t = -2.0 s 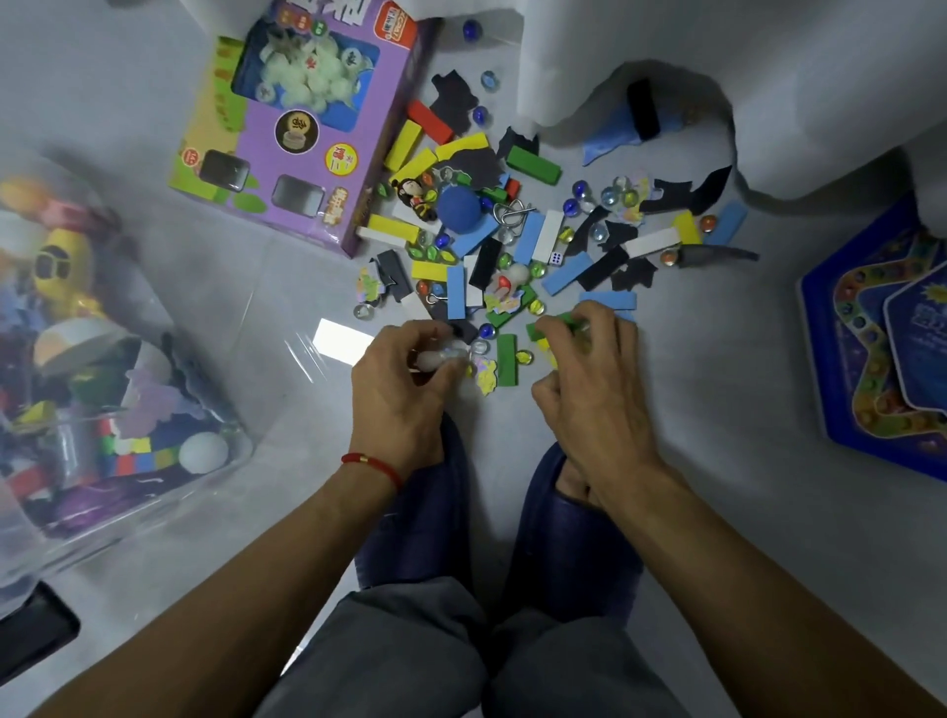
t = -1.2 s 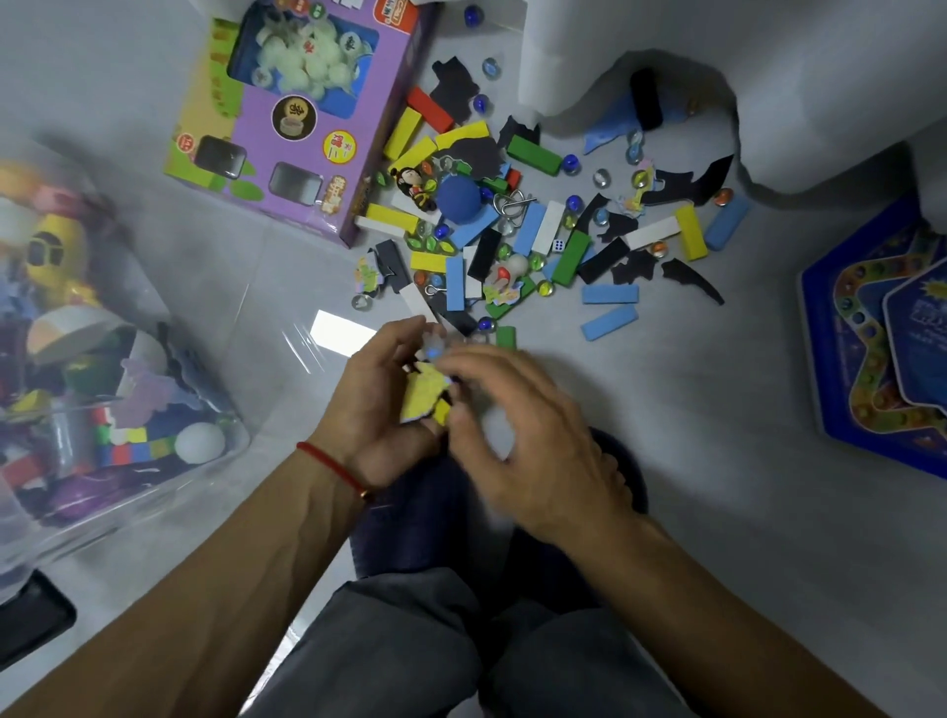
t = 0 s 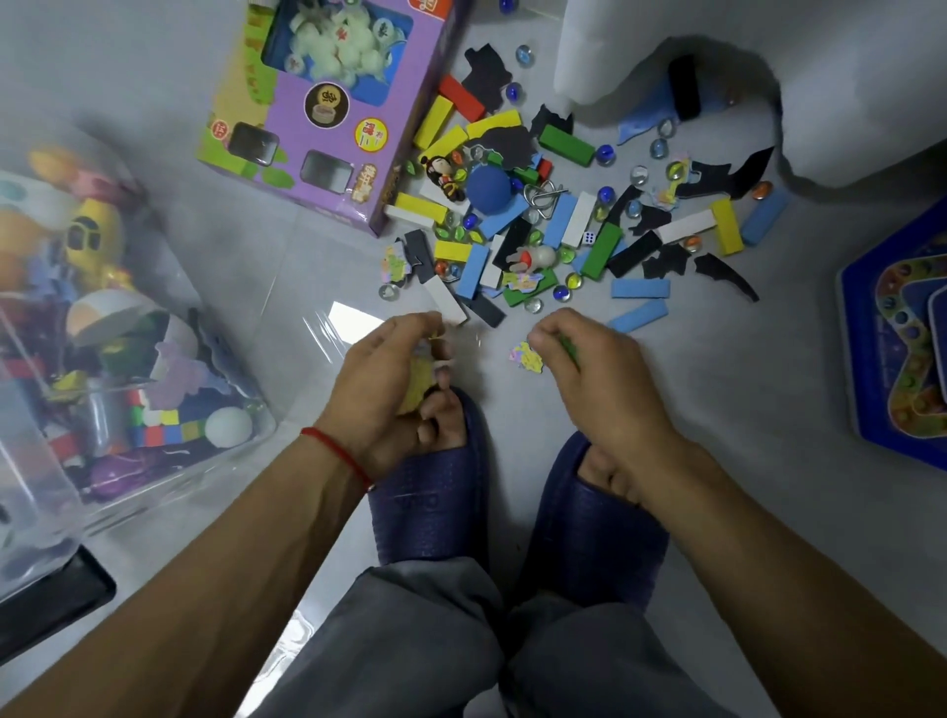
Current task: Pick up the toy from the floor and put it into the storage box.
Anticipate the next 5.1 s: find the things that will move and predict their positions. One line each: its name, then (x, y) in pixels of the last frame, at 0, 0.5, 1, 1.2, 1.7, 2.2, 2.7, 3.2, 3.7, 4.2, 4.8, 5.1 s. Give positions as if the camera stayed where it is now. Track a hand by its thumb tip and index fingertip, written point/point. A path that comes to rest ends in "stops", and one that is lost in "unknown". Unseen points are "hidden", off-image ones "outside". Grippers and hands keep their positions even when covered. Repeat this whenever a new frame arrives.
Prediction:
handful of small yellow and white toy pieces: (422, 378) (344, 447) outside outside hidden hidden hidden hidden hidden hidden hidden hidden
green rectangular block: (567, 348) (386, 379) outside hidden hidden hidden hidden hidden hidden hidden hidden hidden
bunch of blue and black blocks: (639, 301) (639, 301) (639, 301) (639, 301) (639, 301) (639, 301) (629, 294) (628, 287) (625, 293) (742, 293) (629, 308) (595, 300)
handful of black and white toy pieces: hidden hidden hidden hidden hidden hidden hidden (540, 279) (550, 280) (528, 241) (502, 288) (468, 295)
left hand: (447, 325)/(447, 339) (365, 367)/(378, 378) outside unknown
right hand: (536, 334)/(542, 344) (515, 360)/(542, 351) outside unknown

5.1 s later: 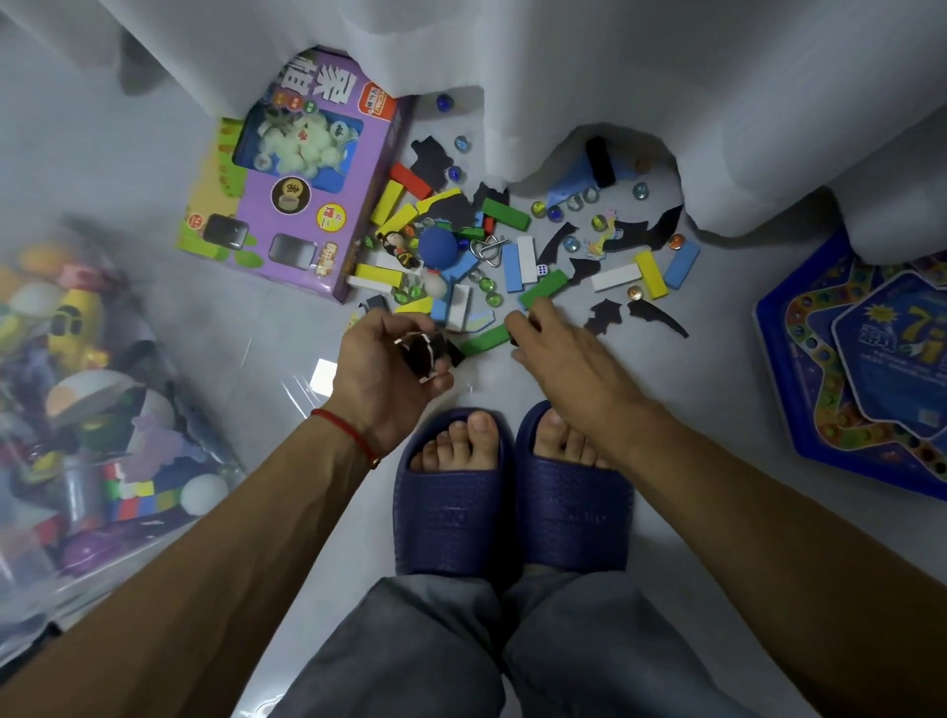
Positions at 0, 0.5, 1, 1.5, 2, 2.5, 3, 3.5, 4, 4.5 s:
bunch of blue and black blocks: (531, 350) (333, 345) hidden hidden hidden hidden hidden hidden hidden hidden
handful of black and white toy pieces: (420, 352) (153, 393) hidden hidden hidden hidden hidden hidden hidden hidden
bunch of yellow, blue and black pieces: (656, 272) (656, 272) (656, 272) (656, 272) (649, 276) (648, 310) (676, 315) (698, 340) (652, 319) (654, 341)
white block with small blue pieces: (616, 275) (616, 275) (616, 275) (616, 275) (616, 275) (607, 301) (593, 319) (582, 334) (573, 335) (575, 339)
left hand: (419, 333)/(437, 335) (112, 412)/(141, 374) outside (425, 372)/(430, 325) (598, 338)/(574, 264) (591, 318)/(593, 281) (549, 321)/(559, 308) stops
right hand: (533, 362)/(523, 339) (239, 298)/(221, 314) outside (703, 323)/(703, 278) (617, 329)/(634, 224) (617, 330)/(646, 282) (666, 309)/(669, 287) (746, 277)/(785, 273) (639, 328)/(657, 290) (632, 348)/(669, 328)

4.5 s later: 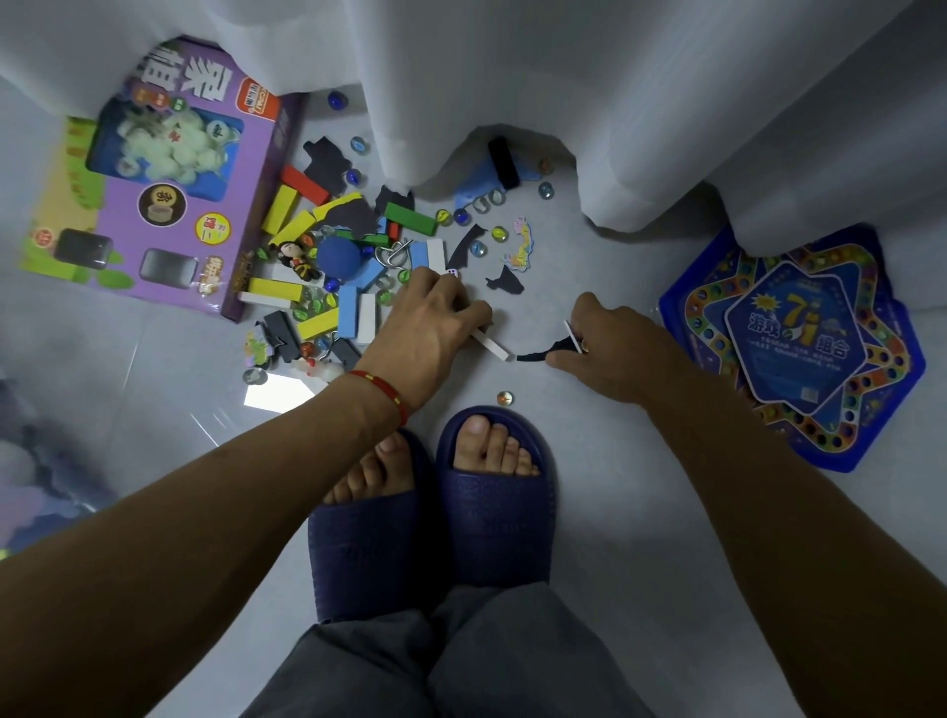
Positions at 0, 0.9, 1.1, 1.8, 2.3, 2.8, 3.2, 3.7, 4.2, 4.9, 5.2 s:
bunch of yellow, blue and black pieces: (568, 342) (505, 470) hidden hidden hidden hidden hidden hidden hidden hidden hidden
white block with small blue pieces: (491, 345) (189, 338) outside hidden hidden hidden hidden hidden hidden hidden hidden
jagged black flat piece: (484, 340) (484, 340) (484, 340) (484, 340) (484, 340) (450, 365) (458, 378) (452, 327) hidden hidden hidden
green rectangular block: (391, 371) (391, 371) (391, 371) (391, 371) (391, 371) (391, 371) (391, 371) (391, 371) (388, 376) (354, 384) (350, 378)
small white figure and block bunch: (320, 373) (320, 373) (320, 373) (320, 373) (320, 373) (319, 383) (311, 392) (271, 383) (266, 390) (253, 399) (264, 402)
left hand: (464, 325)/(477, 310) (207, 395)/(194, 381) outside outside/(14, 452) (341, 396)/(265, 337) (333, 390)/(309, 359) (326, 398)/(291, 398) (282, 386)/(246, 402) (266, 404)/(240, 423) (255, 417)/(227, 440) (264, 424)/(247, 445)
right hand: (548, 350)/(581, 328) (376, 361)/(425, 390) unknown

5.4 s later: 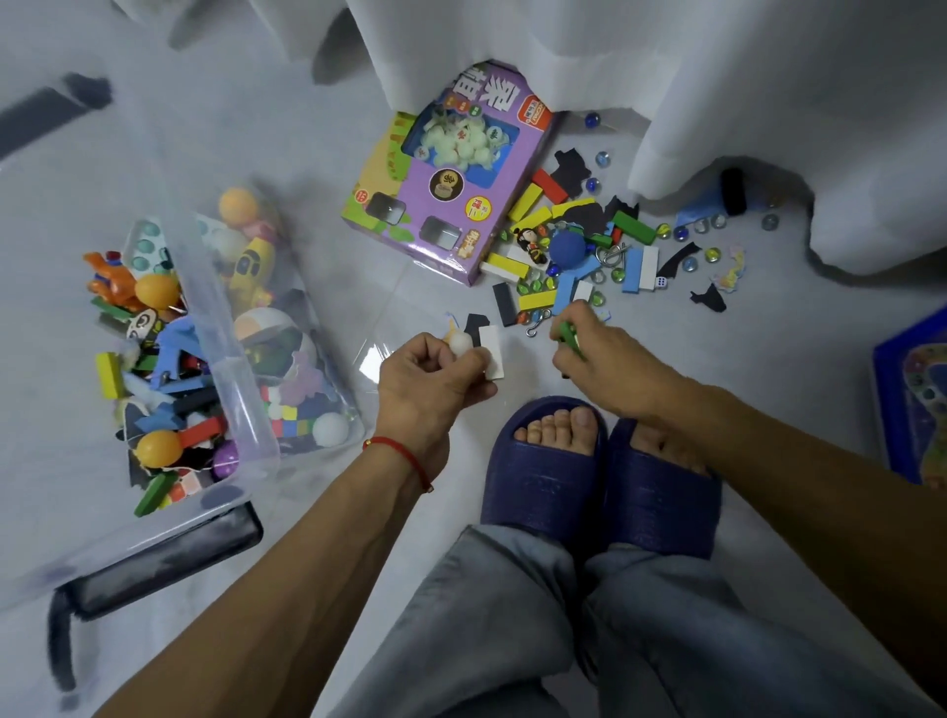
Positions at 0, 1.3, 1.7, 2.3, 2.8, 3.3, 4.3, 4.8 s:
round blue toy with blocks: (567, 247) (567, 247) (565, 252) (572, 237) (584, 226) (443, 172) (205, 210) (205, 210)
yellow and white block pair: (505, 268) (505, 268) (510, 266) (517, 263) (505, 254) (227, 212) hidden hidden
left hand: (484, 360)/(465, 366) (491, 317)/(497, 285) (510, 293)/(517, 256) (504, 288)/(502, 252) (502, 269)/(497, 252) (228, 228)/(254, 221) (507, 294)/(496, 259) (547, 332)/(511, 280)
right hand: (560, 345)/(558, 335) (679, 304)/(667, 274) (596, 266)/(548, 222) (598, 251)/(559, 217) (595, 246)/(581, 200) (386, 190)/(352, 131) (591, 318)/(596, 273) (555, 327)/(571, 265)

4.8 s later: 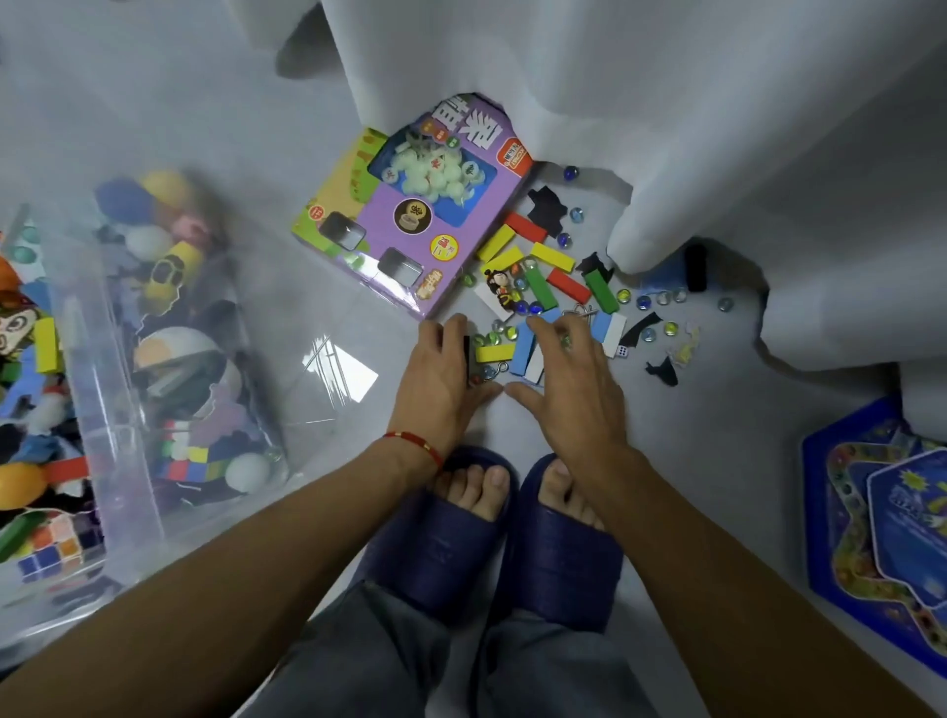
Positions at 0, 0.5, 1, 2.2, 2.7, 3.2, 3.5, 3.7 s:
black rectangular block: (469, 357) (466, 355) (478, 396) (437, 412) (437, 396) hidden hidden hidden
blue and white block pair: (527, 354) (536, 359) (516, 365) (423, 423) (425, 420) outside hidden hidden
yellow rectangular block: (496, 352) (496, 352) (496, 352) (494, 344) (531, 357) hidden hidden hidden
left hand: (502, 388)/(471, 328) (484, 354)/(475, 338) (476, 357)/(501, 364) (439, 384)/(451, 367) (441, 406)/(453, 363) outside outside (334, 410)/(362, 368)
right hand: (511, 383)/(534, 321) (532, 384)/(534, 337) (506, 401)/(526, 336) (511, 365)/(509, 336) (526, 375)/(527, 369) unknown

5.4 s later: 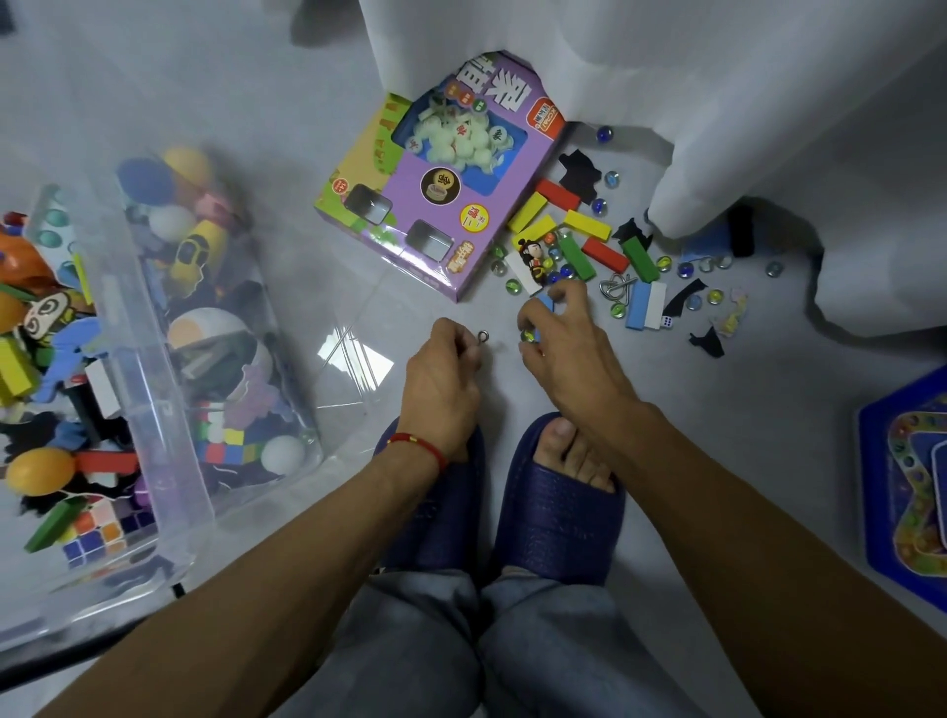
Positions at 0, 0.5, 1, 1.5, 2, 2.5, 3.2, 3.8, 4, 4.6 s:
small metal wire puzzle: (481, 339) (438, 349) hidden hidden hidden hidden hidden hidden hidden hidden
light blue rectangular block: (542, 303) (490, 329) hidden hidden hidden hidden hidden hidden hidden hidden
left hand: (462, 349)/(471, 349) (409, 385)/(430, 341) outside (486, 354)/(522, 310) (620, 184)/(655, 135) (594, 185)/(604, 177) (607, 195)/(638, 133) (588, 174)/(597, 167) (593, 187)/(598, 177) (657, 237)/(648, 203)
right hand: (528, 339)/(531, 328) (461, 351)/(458, 330) outside (749, 344)/(738, 314) (790, 194)/(772, 112) (709, 276)/(733, 230) (859, 298)/(853, 256) (769, 292)/(810, 260) (759, 280)/(808, 249) (683, 265)/(702, 219)

